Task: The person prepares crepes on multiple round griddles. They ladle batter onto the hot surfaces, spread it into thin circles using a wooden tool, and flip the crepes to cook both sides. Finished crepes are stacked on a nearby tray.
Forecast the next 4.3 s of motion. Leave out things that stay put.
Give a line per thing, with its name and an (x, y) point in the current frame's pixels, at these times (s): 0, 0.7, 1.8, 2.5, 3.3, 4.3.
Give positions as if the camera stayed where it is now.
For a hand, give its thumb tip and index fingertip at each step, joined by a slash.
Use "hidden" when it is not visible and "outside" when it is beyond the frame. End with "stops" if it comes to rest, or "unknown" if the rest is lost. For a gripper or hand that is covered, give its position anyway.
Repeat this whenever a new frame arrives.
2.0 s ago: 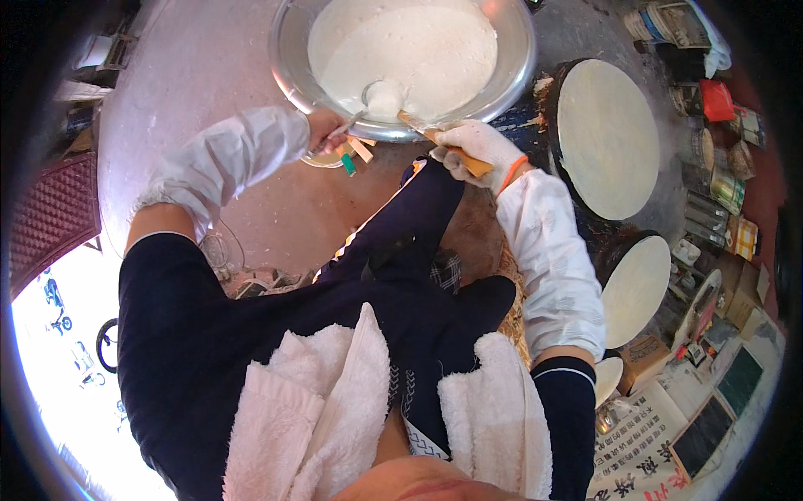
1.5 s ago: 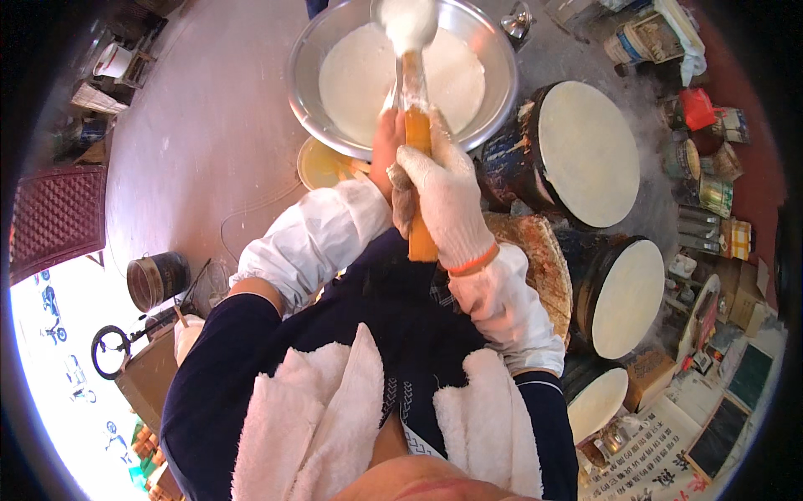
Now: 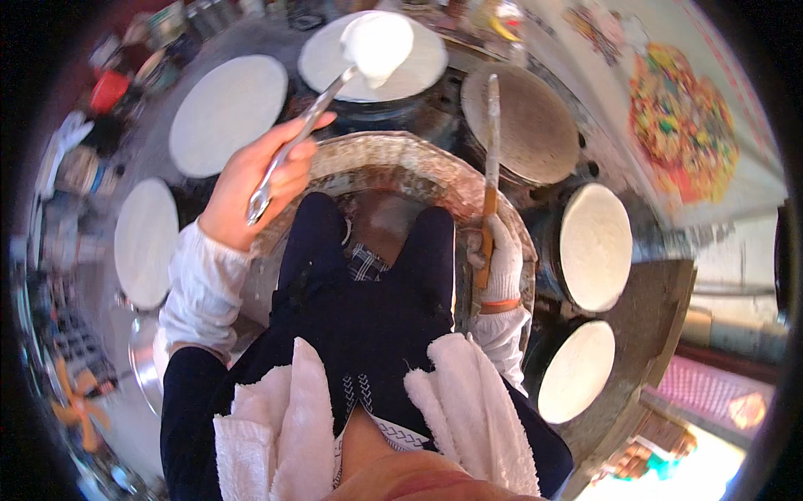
metal ladle: (333, 93) (526, 103) (355, 186) (346, 186) (355, 188) (350, 193)
wooden spreader stick: (492, 175) (566, 180) (553, 181) (534, 125) (545, 141) (541, 128)
left hand: (294, 123)/(329, 120) (498, 124)/(509, 101) (324, 228)/(318, 233) (324, 220)/(324, 219) (330, 221)/(329, 221) (326, 227)/(323, 226)
right hand: (495, 217)/(486, 208) (552, 191)/(559, 185) (531, 202)/(545, 198) (522, 129)/(526, 129) (539, 151)/(546, 145) (536, 144)/(540, 135)

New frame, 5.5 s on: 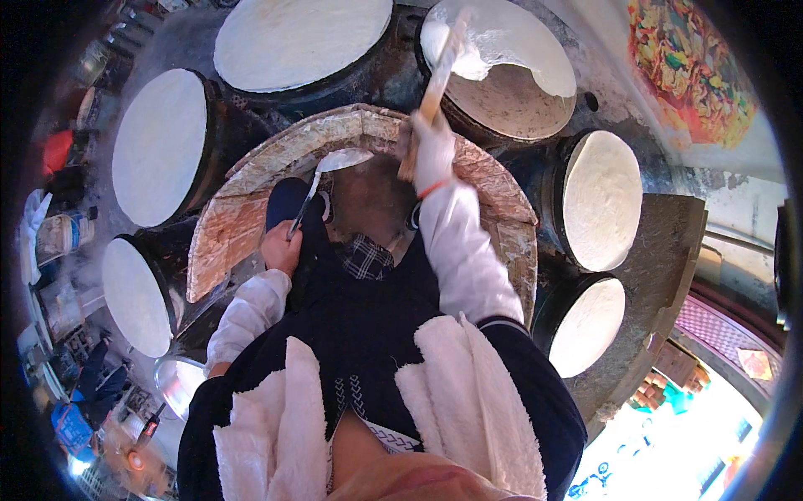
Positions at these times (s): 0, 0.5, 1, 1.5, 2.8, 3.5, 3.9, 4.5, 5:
metal ladle: (314, 185) (303, 185) (306, 181) (336, 175) (351, 171) (416, 133) (452, 71) (467, 83) (399, 121)
wooden spreader stick: (437, 88) (425, 58) (425, 98) (493, 131) (571, 117) (520, 128) (524, 115) (503, 114) (538, 123)
left hand: (297, 229)/(297, 226) (291, 229)/(292, 224) (293, 226)/(293, 221) (313, 216)/(311, 212) (326, 216)/(322, 213) (392, 160)/(405, 163) (454, 81)/(458, 86) (455, 81)/(470, 93) (381, 133)/(411, 140)
right hand: (420, 116)/(420, 112) (410, 74)/(408, 71) (425, 123)/(416, 125) (481, 178)/(480, 173) (557, 135)/(563, 127) (511, 144)/(520, 132) (529, 140)/(535, 126) (496, 146)/(503, 129) (513, 138)/(522, 130)

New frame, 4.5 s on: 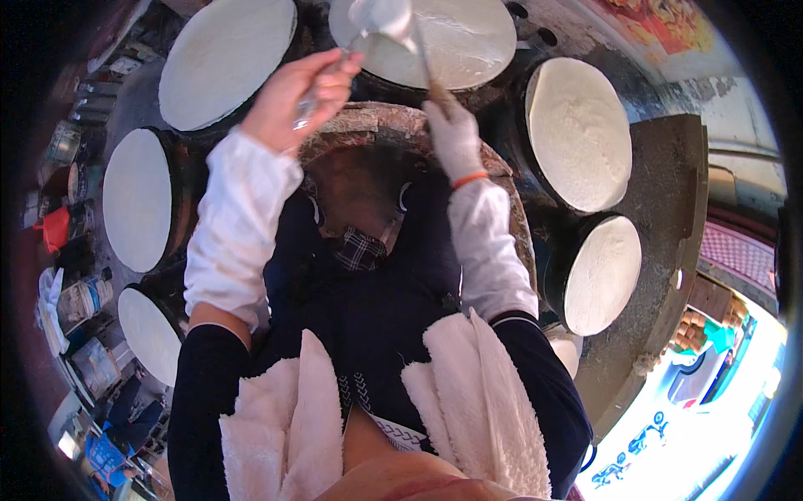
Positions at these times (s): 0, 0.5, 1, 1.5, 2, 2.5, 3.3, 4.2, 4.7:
metal ladle: (350, 53) (267, 119) (218, 262) (201, 272) (195, 266) (194, 244) (282, 162) (364, 164) (346, 164)
wooden spreader stick: (427, 69) (470, 66) (224, 87) (193, 77) (186, 100) (188, 109) (689, 312) (541, 429) (548, 367)
thin round crepe: (578, 134) (578, 134) (578, 134) (578, 134) (578, 134) (578, 134) (602, 230) (536, 367) (537, 363)
left hand: (336, 56)/(359, 61) (254, 137)/(287, 130) (214, 283)/(233, 264) (202, 282)/(213, 266) (198, 283)/(211, 262) (197, 268)/(212, 251) (258, 193)/(285, 172) (320, 194)/(344, 175) (305, 195)/(332, 174)
right hand: (428, 103)/(435, 84) (447, 90)/(459, 79) (252, 115)/(260, 100) (237, 90)/(235, 61) (227, 83)/(238, 67) (219, 105)/(220, 76) (656, 294)/(650, 297) (520, 382)/(516, 382) (514, 371)/(512, 372)

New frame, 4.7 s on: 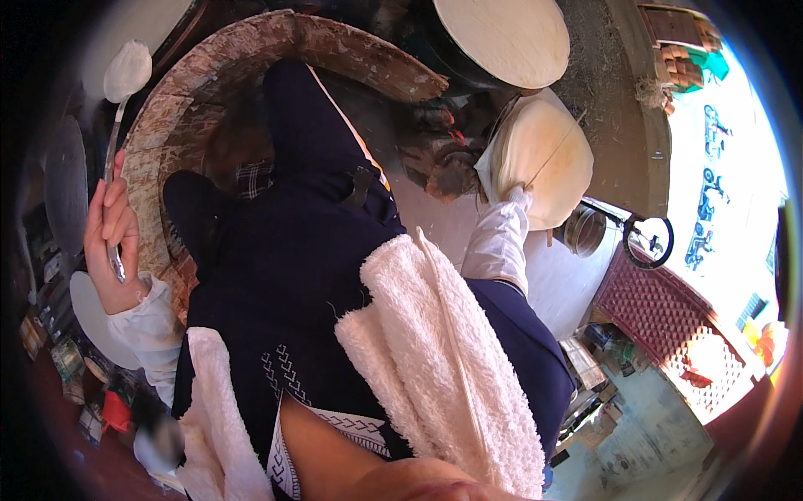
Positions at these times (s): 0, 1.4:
wooden spreader stick: (552, 154) (564, 175)

